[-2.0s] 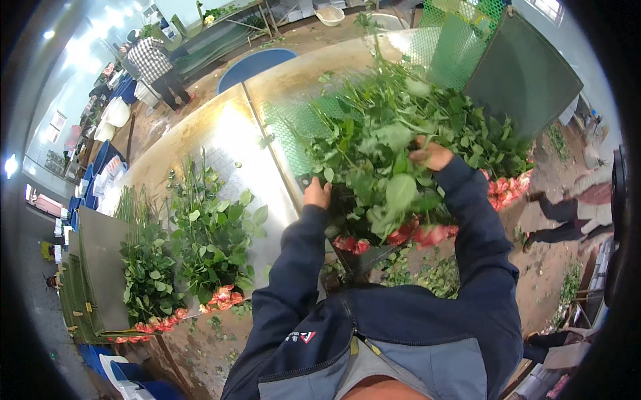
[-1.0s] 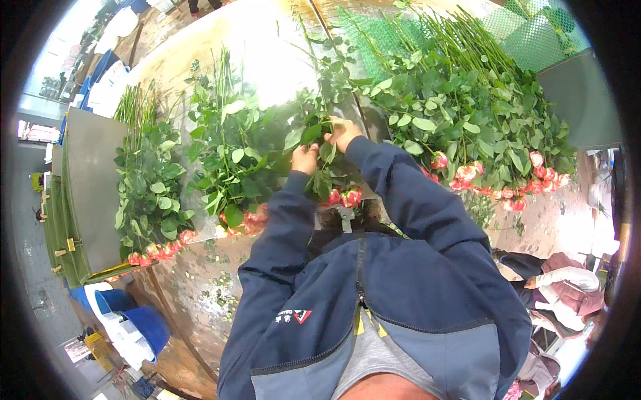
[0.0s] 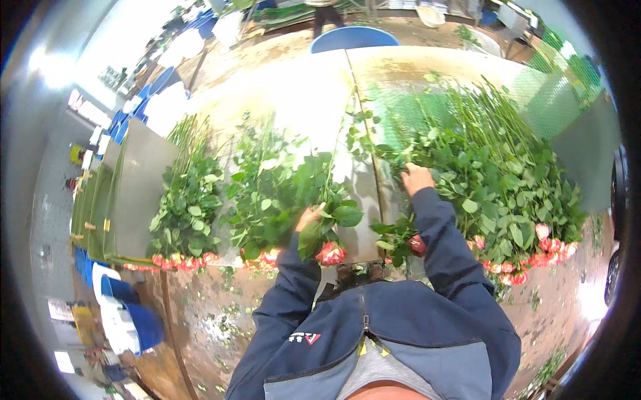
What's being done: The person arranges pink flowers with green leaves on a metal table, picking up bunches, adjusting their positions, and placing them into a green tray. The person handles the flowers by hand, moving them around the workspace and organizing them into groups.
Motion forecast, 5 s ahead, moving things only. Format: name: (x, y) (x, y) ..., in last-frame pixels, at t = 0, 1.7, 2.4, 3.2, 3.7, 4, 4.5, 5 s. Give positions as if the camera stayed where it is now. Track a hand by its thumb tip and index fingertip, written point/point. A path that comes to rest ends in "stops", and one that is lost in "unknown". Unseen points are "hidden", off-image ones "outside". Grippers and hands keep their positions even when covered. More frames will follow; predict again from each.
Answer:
small bunch of pink roses: (393, 185) hidden (431, 206) hidden hidden hidden hidden hidden
pink rose with leafy stem: (325, 195) (110, 213) hidden hidden hidden hidden hidden hidden
leafy stem without bloom: hidden hidden hidden hidden (313, 230) (469, 244) (521, 293) (521, 293)
small bunch of pink roses: hidden hidden hidden (418, 196) (396, 196) (374, 186) (386, 199) (359, 199)
left hand: (322, 204)/(326, 204) (109, 221)/(105, 216) unknown
right hand: (402, 173)/(406, 167) (386, 228)/(390, 226) (440, 200)/(448, 197) (418, 219)/(426, 207) (402, 217)/(403, 208) (363, 228)/(371, 219) (409, 215)/(417, 211) (364, 214)/(372, 212)

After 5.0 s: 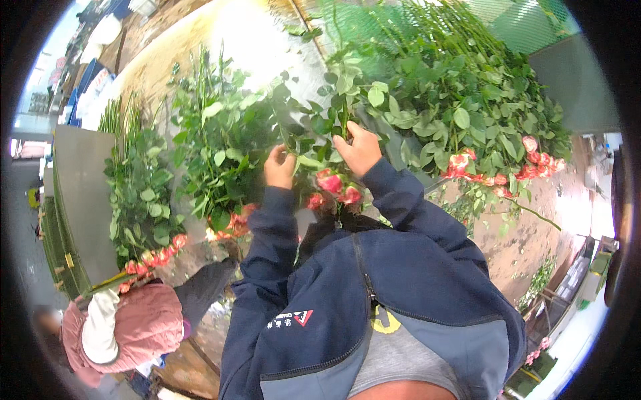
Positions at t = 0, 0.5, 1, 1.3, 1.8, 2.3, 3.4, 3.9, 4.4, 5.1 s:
small bunch of pink roses: (325, 125) (325, 114) (300, 121) (313, 117) (301, 122) (296, 120) (289, 138) (282, 134) (124, 199) hidden
pink rose with leafy stem: hidden hidden hidden hidden hidden hidden (356, 116) (332, 108) (333, 111) (314, 132)
left hand: (291, 154)/(289, 147) (316, 147)/(312, 140) (299, 149)/(306, 148) (301, 146)/(307, 150) (308, 142)/(312, 148) (294, 144)/(296, 151) (291, 156)/(287, 147) (280, 142)/(270, 130) (114, 207)/(108, 195) (113, 222)/(109, 219)
right hand: (337, 140)/(345, 136) (328, 158)/(334, 149) (304, 157)/(308, 152) (313, 153)/(316, 149) (313, 152)/(314, 147) (309, 135)/(311, 131) (357, 121)/(342, 108) (330, 136)/(332, 125) (345, 124)/(349, 115) (309, 158)/(318, 141)

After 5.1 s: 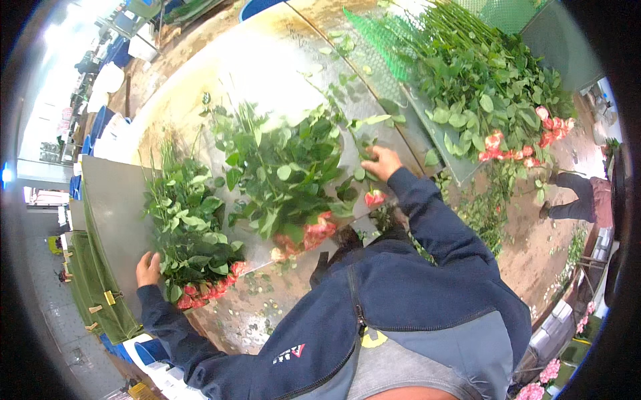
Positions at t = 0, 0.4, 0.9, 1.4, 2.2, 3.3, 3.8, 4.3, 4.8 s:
pink rose with leafy stem: (361, 140) (379, 136) (577, 193) (583, 211) (595, 101) hidden hidden hidden hidden
small bunch of pink roses: hidden hidden hidden hidden hidden (433, 107) (413, 101) (424, 99) (424, 97)
left hand: (156, 257)/(149, 254) (224, 176)/(214, 162) (489, 121)/(486, 103) (534, 147)/(540, 140) (456, 211)/(449, 206) (443, 116)/(418, 107) (416, 112)/(395, 108) (416, 106)/(399, 90) (419, 103)/(402, 91)
right hand: (361, 165)/(365, 149) (383, 168)/(377, 149) (558, 209)/(566, 199) (571, 216)/(575, 214) (590, 109)/(590, 103) (521, 115)/(514, 102) (483, 122)/(475, 112) (442, 107)/(442, 99) (441, 113)/(431, 98)

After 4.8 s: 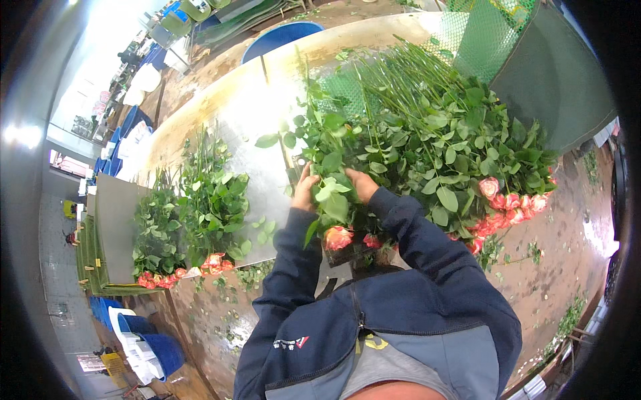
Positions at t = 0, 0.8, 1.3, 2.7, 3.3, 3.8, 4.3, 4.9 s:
small bunch of pink roses: (329, 170) (334, 185) (328, 178) (343, 183) (340, 178) (300, 191) (271, 209) (266, 202)
pink rose with leafy stem: hidden hidden hidden hidden hidden (475, 154) (383, 169) (286, 191)
left hand: (312, 179)/(309, 163) (337, 182)/(344, 177) (332, 198)/(334, 187) (350, 192)/(352, 182) (340, 188)/(343, 179) (292, 198)/(287, 185) (265, 211)/(265, 204) (267, 216)/(268, 207)
right hand: (345, 186)/(341, 169) (359, 186)/(356, 173) (461, 146)/(462, 135) (497, 168)/(496, 154) (525, 243)/(522, 227) (483, 159)/(484, 143) (378, 163)/(382, 150) (287, 204)/(293, 189)

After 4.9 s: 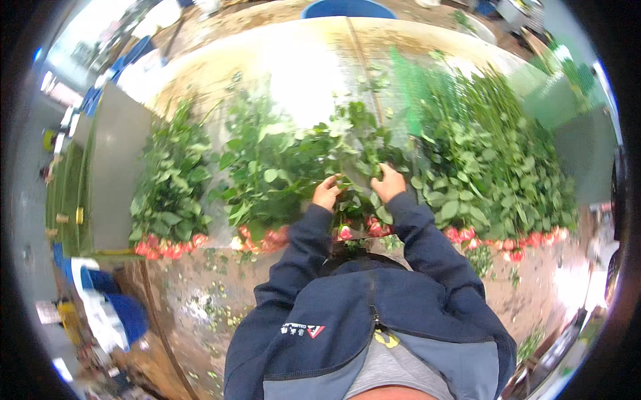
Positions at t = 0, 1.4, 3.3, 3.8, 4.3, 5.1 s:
small bunch of pink roses: (346, 170) (360, 172) (378, 204) (463, 181) hidden hidden
pink rose with leafy stem: (376, 165) (507, 192) hidden hidden hidden hidden
pink rose with leafy stem: hidden hidden hidden (343, 168) (317, 171) (353, 257)
left hand: (341, 186)/(342, 175) (365, 187)/(349, 168) (352, 190)/(352, 182) (354, 193)/(350, 181) (314, 179)/(307, 171) (352, 219)/(337, 205)
right hand: (375, 179)/(381, 165) (492, 228)/(496, 223) (403, 213)/(396, 199) (464, 205)/(453, 191) unknown

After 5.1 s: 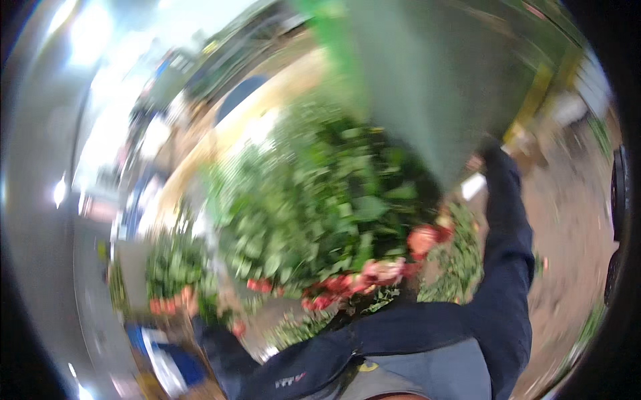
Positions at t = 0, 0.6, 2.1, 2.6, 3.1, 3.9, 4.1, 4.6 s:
pink rose with leafy stem: (208, 300) (212, 242) (203, 254) (173, 266) (194, 263) hidden hidden hidden
small bunch of pink roses: hidden hidden hidden hidden hidden (251, 236) (272, 232) (207, 242)
left hand: (195, 281)/(190, 275) (213, 250)/(209, 246) (199, 257)/(206, 254) (167, 260)/(170, 257) (189, 269)/(189, 263) (249, 238)/(246, 228) (266, 236)/(264, 228) (199, 246)/(202, 239)
right hand: (466, 134)/(463, 122) (529, 149)/(531, 133) (205, 270)/(205, 266) (203, 277)/(204, 273) (208, 276)/(209, 271) (246, 241)/(254, 232) (281, 238)/(290, 228) (210, 250)/(215, 242)

